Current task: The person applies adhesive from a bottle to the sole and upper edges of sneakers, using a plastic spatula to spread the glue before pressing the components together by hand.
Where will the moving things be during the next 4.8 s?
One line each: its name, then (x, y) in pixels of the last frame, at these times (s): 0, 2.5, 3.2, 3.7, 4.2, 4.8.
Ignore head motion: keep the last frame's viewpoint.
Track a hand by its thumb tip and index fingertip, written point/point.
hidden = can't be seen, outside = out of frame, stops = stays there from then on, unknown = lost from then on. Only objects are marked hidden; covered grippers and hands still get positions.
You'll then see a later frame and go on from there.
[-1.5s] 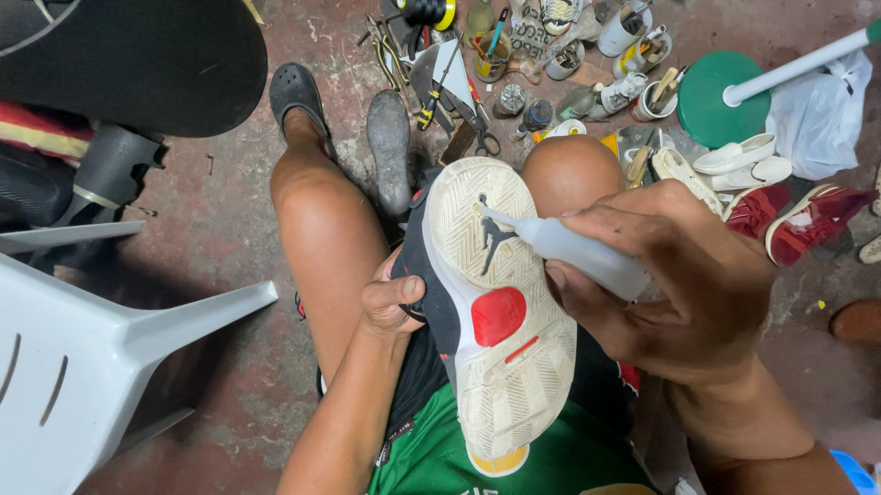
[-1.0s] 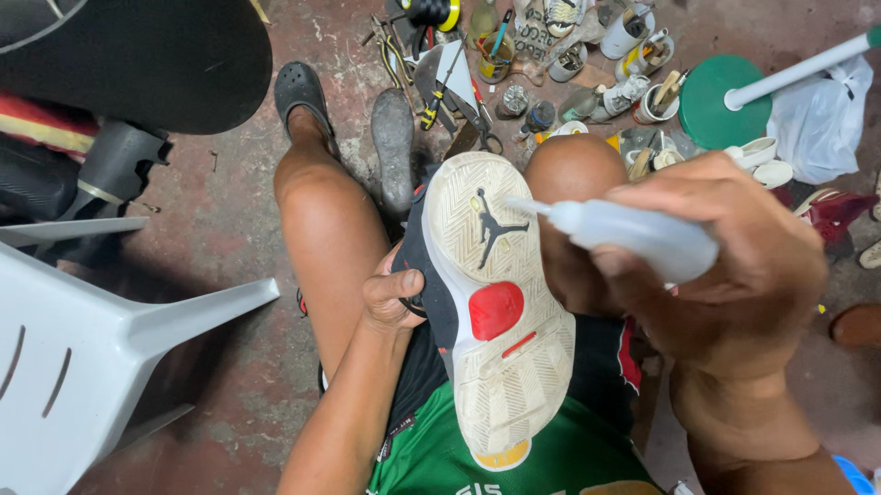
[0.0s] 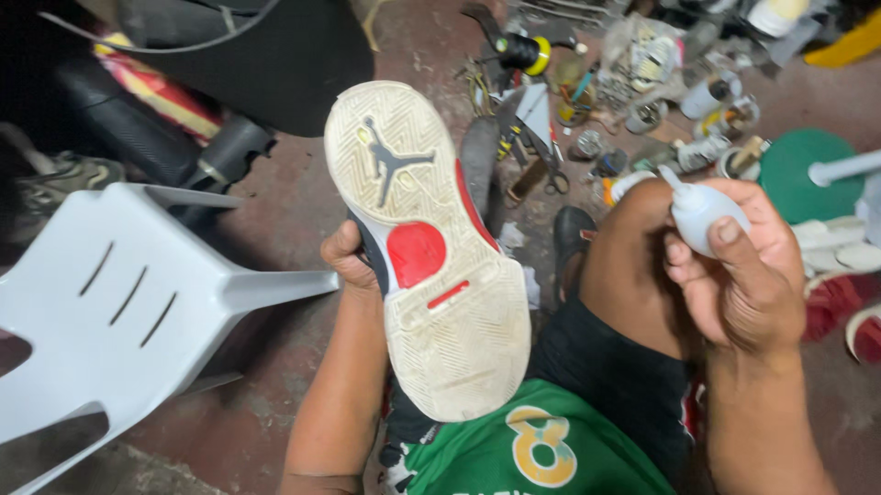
black and red sneaker with white sole: (424, 254) (271, 195) (281, 208) (297, 198) (403, 238) (489, 308)
small translucent glue bottle: (708, 217) hidden hidden hidden (727, 205) (716, 274)
left hand: (350, 229)/(397, 160) (281, 180)/(258, 168) (294, 189)/(276, 179) (309, 192)/(287, 185) (330, 225)/(365, 190) (408, 267)/(467, 226)

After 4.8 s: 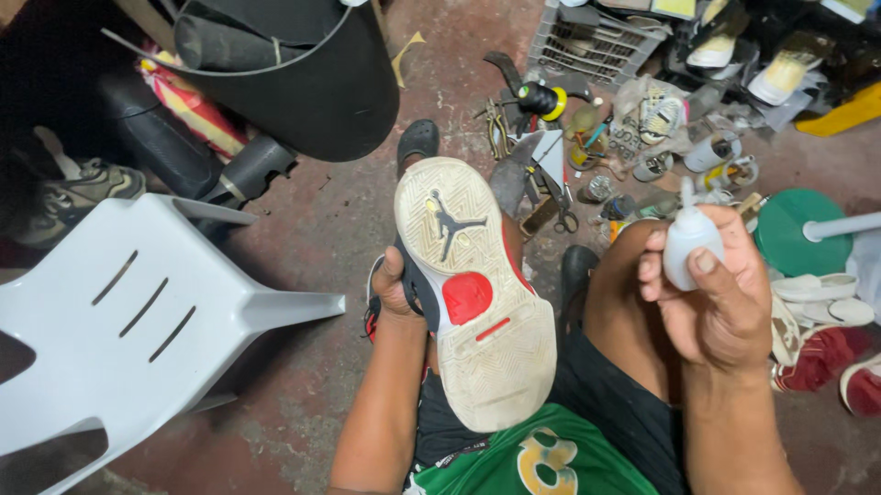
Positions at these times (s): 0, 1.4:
black and red sneaker with white sole: (471, 292) (564, 180)
left hand: (387, 254)/(445, 210) (524, 168)/(532, 138)

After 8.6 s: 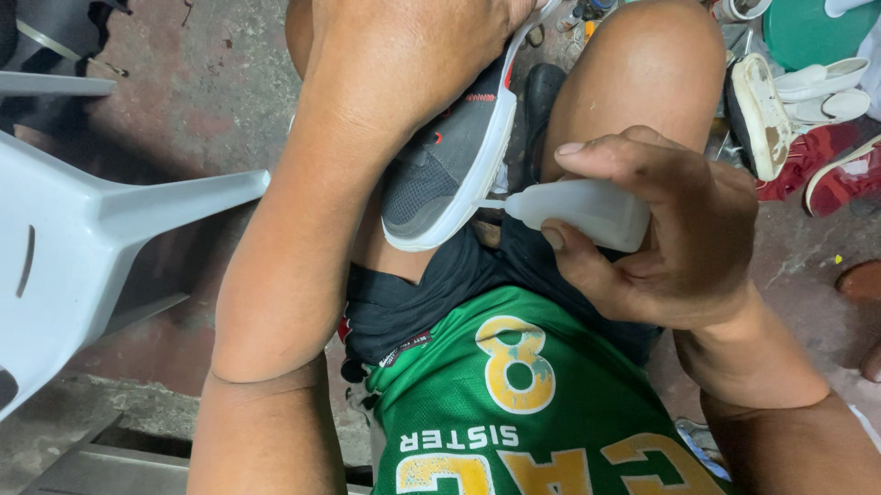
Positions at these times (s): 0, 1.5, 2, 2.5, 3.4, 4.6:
black and red sneaker with white sole: hidden hidden hidden (470, 108) (460, 75) (425, 77)
small translucent glue bottle: (578, 213) (593, 201) (609, 180) (636, 144) (650, 128) (627, 122)
right hand: (542, 213)/(576, 152) (563, 201)/(612, 138) (569, 178)/(631, 120) (599, 151)/(664, 79) (625, 134)/(688, 55) (608, 132)/(650, 58)

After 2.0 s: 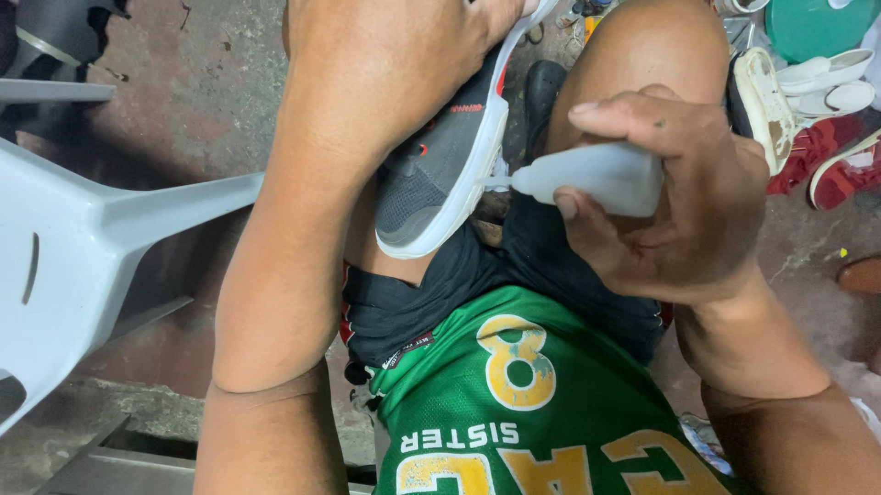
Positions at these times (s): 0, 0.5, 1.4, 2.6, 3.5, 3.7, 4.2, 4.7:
black and red sneaker with white sole: hidden (451, 114) (437, 82) (402, 86) outside outside outside outside
small translucent glue bottle: (589, 179) (614, 143) (628, 126) (604, 122) (715, 104) (711, 96) (750, 55) (788, 84)
right hand: (551, 178)/(606, 120) (579, 151)/(637, 78) (603, 133)/(661, 52) (585, 132)/(624, 58) (673, 109)/(695, 62) (667, 101)/(684, 61) (709, 59)/(717, 15) (737, 93)/(762, 34)

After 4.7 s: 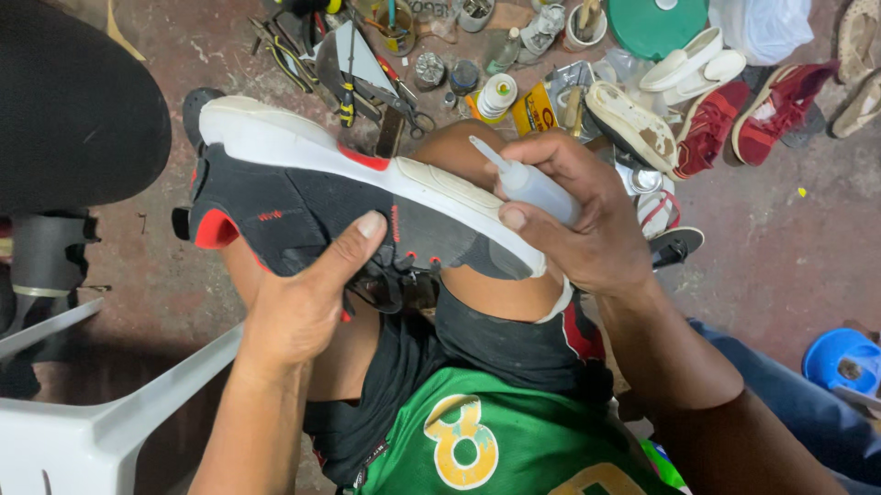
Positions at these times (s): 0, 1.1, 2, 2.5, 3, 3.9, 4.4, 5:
black and red sneaker with white sole: (351, 199) (372, 260) (367, 266) (396, 265) (384, 235) (392, 205) (386, 199) (336, 181)
small translucent glue bottle: (537, 193) (527, 201) (567, 224) (573, 208) (580, 187) (557, 212) stops
left hand: (370, 224)/(352, 180) (465, 308)/(464, 294) (467, 308)/(454, 287) (492, 297)/(487, 266) (527, 309)/(475, 231) (457, 284)/(429, 232) (451, 280)/(402, 206) (347, 260)/(279, 178)
right hand: (502, 216)/(502, 163) (489, 225)/(489, 200) (517, 242)/(527, 201) (535, 235)/(540, 206) (538, 209)/(538, 191) (518, 241)/(518, 212) (519, 236)/(518, 215) (519, 228)/(511, 208)

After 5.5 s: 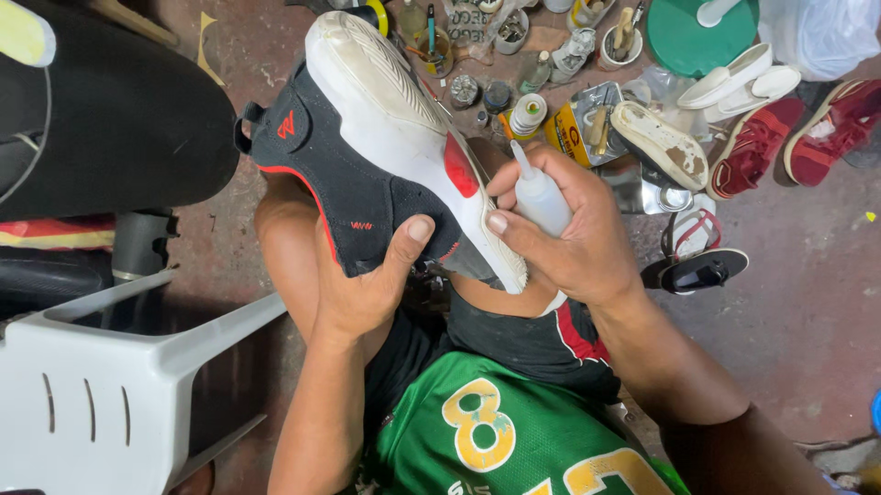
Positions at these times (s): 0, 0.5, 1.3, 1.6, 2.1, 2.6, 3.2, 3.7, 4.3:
black and red sneaker with white sole: (385, 162) (411, 184) (431, 163) (420, 145) (408, 150) (412, 163) (380, 196) (367, 186) (365, 176)
small translucent glue bottle: (541, 201) (575, 213) (618, 209) (629, 213) (614, 196) (623, 188) (652, 184) (629, 196) (621, 200)
left hand: (424, 223)/(409, 184) (481, 282)/(437, 197) (503, 266)/(480, 217) (445, 207)/(430, 164) (418, 190)/(413, 149) (413, 246)/(410, 172) (323, 200)/(347, 172) (356, 203)/(365, 177) (367, 185)/(375, 182)
right hand: (492, 221)/(499, 193) (541, 245)/(540, 212) (578, 229)/(582, 209) (572, 226)/(594, 210) (548, 215)/(583, 196) (555, 201)/(592, 181) (613, 195)/(615, 175) (596, 202)/(604, 168) (620, 210)/(642, 170)

